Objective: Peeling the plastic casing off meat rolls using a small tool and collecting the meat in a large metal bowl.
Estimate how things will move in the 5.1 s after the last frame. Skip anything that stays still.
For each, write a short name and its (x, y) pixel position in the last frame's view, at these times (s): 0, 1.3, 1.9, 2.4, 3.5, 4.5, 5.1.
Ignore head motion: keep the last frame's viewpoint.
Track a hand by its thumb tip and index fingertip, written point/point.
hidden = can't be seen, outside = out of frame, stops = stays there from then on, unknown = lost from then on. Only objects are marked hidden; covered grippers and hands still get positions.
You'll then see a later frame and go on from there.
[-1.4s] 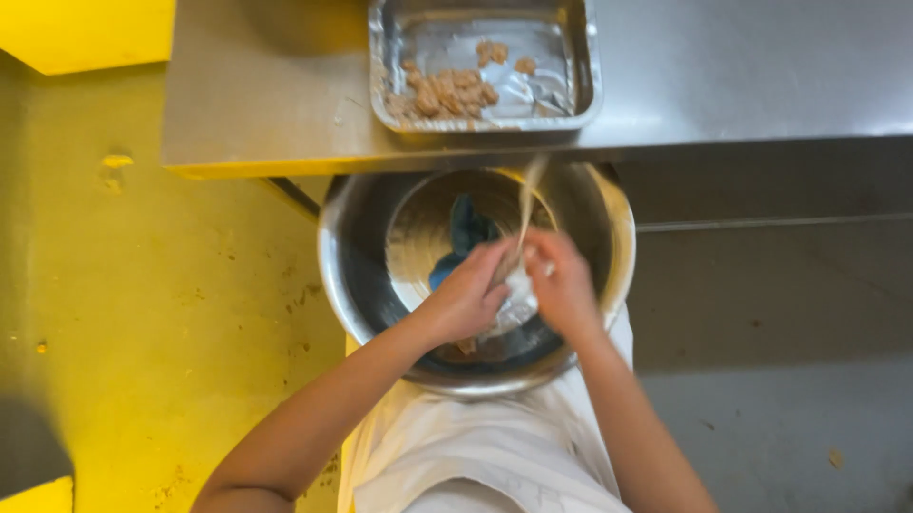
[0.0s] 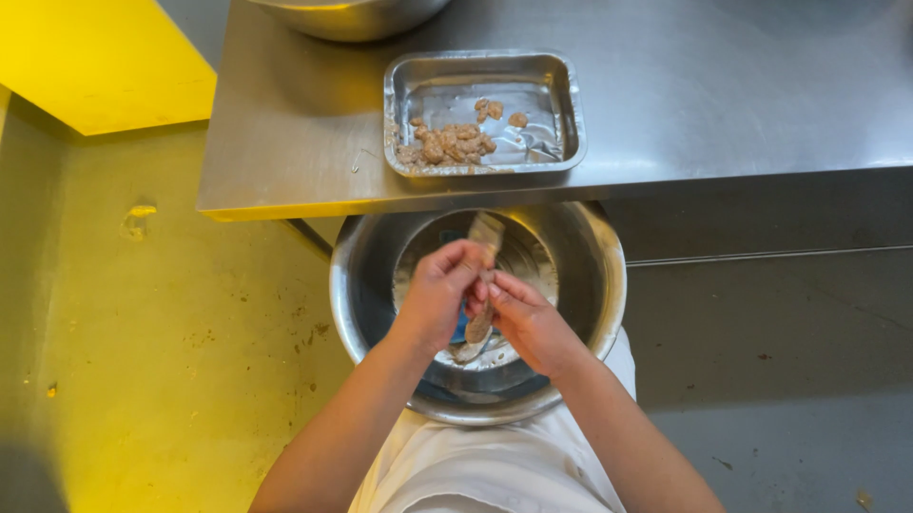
blue cloth: (456, 316) (456, 316) (456, 316) (456, 316) (456, 316) hidden (507, 303)
plastic-wrapped meat roll: (481, 306) (611, 350) (518, 357) (482, 300) (485, 349) hidden (492, 329)
left hand: (483, 250)/(491, 263) (474, 197)/(469, 213) (380, 207)/(415, 157) (482, 311)/(487, 317) (484, 357)/(488, 349) unknown
right hand: (488, 286)/(477, 285) (604, 341)/(594, 351) (523, 343)/(512, 350) (504, 283)/(498, 288) (492, 354)/(491, 344) (507, 317)/(505, 314) (502, 315)/(492, 304)

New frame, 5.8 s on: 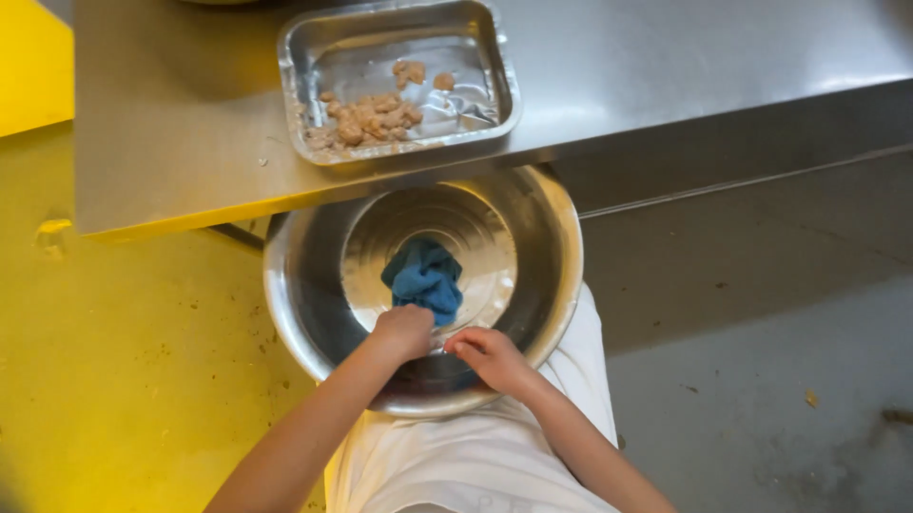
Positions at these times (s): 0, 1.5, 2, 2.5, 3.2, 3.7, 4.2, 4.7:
plastic-wrapped meat roll: (437, 343) (467, 289) (454, 345) (464, 311) (546, 280) (442, 272) (452, 303) (453, 303)
left hand: (430, 338)/(424, 333) (474, 297)/(473, 267) (420, 253)/(428, 271) (460, 312)/(472, 284) (340, 163)/(350, 81) (445, 293)/(450, 302) (452, 305)/(452, 302) (452, 305)/(455, 293)
right hand: (454, 345)/(445, 346) (494, 270)/(479, 268) (464, 320)/(453, 332) (469, 302)/(463, 318) (556, 271)/(542, 278) (472, 254)/(464, 251) (464, 301)/(458, 297) (459, 300)/(464, 285)

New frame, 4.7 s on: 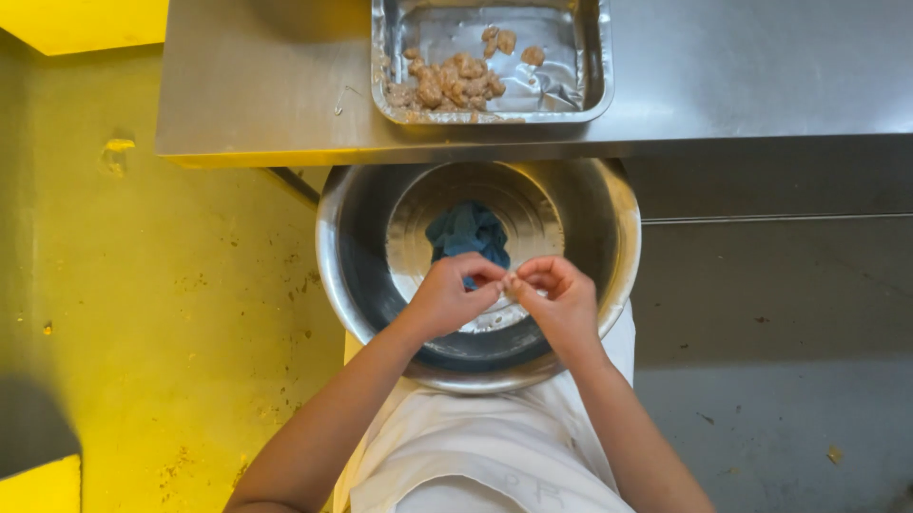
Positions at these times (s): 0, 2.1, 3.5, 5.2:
large steel basin: (478, 265) (478, 264) (481, 260) (524, 224)
right hand: (509, 285)/(517, 270) (588, 262)/(592, 237) (601, 261)/(608, 240) outside

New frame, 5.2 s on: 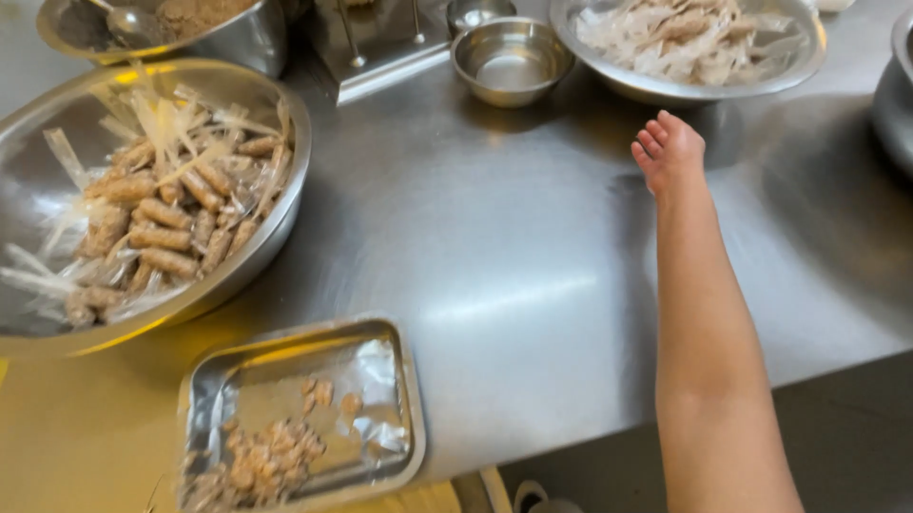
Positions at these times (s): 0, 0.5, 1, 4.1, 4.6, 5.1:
wide-rimmed steel bowl: (688, 36) (691, 45) (730, 248) (701, 173) (709, 135) (709, 135)
pile of plastic-wrapped meat rolls: (685, 34) (679, 41) (713, 246) outside stops
right hand: (661, 118)/(663, 120) (709, 102)/(719, 107) (733, 344)/(754, 374) (797, 265)/(820, 286) (656, 292)/(682, 279) outside

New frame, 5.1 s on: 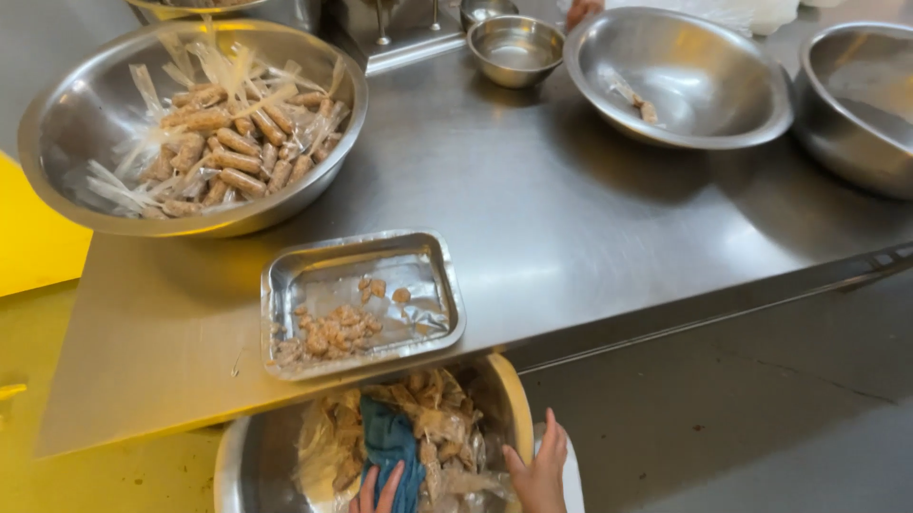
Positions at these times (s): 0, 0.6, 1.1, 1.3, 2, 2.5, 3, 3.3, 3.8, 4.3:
blue cloth: (391, 449) outside outside outside outside stops
plastic-wrapped meat roll: hidden hidden hidden hidden (445, 459) outside outside outside outside (426, 504)
large steel basin: (375, 449) (379, 496) outside outside stops
left hand: (398, 487)/(402, 464) outside/(405, 504) outside outside outside (349, 457)/(368, 481) outside outside (320, 381)/(312, 371) outside/(364, 460)
right hand: (508, 448)/(550, 412) (521, 507)/(551, 465) outside/(502, 482) (476, 509)/(467, 499) (444, 461)/(432, 470) outside outside outside outside (425, 503)/(425, 508)

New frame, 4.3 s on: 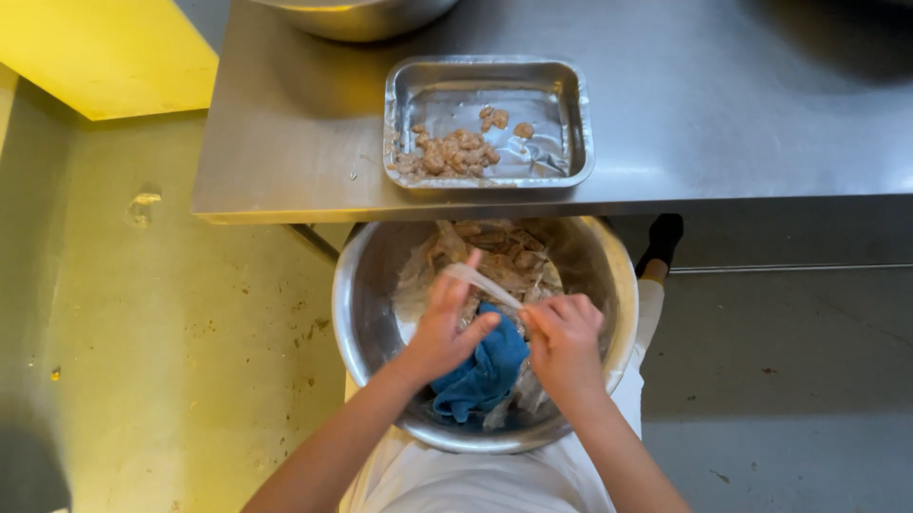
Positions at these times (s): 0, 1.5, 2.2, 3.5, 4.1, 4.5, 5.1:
blue cloth: (479, 370) (479, 370) (479, 370) (479, 370) (486, 378) (494, 378) (455, 380)
plastic-wrapped meat roll: (525, 316) (504, 332) (522, 346) (533, 351) (538, 377) (503, 366) (471, 235)
left hand: (497, 319)/(477, 261) (470, 297)/(478, 300) (360, 166)/(366, 127) (527, 348)/(524, 352) (502, 346)/(499, 334) (486, 333)/(495, 342) (470, 251)/(468, 225)
right hand: (524, 315)/(523, 320) (539, 311)/(529, 308) (552, 333)/(536, 328) (536, 351)/(544, 329) (542, 351)/(533, 347) (501, 363)/(490, 363) (554, 325)/(553, 309)

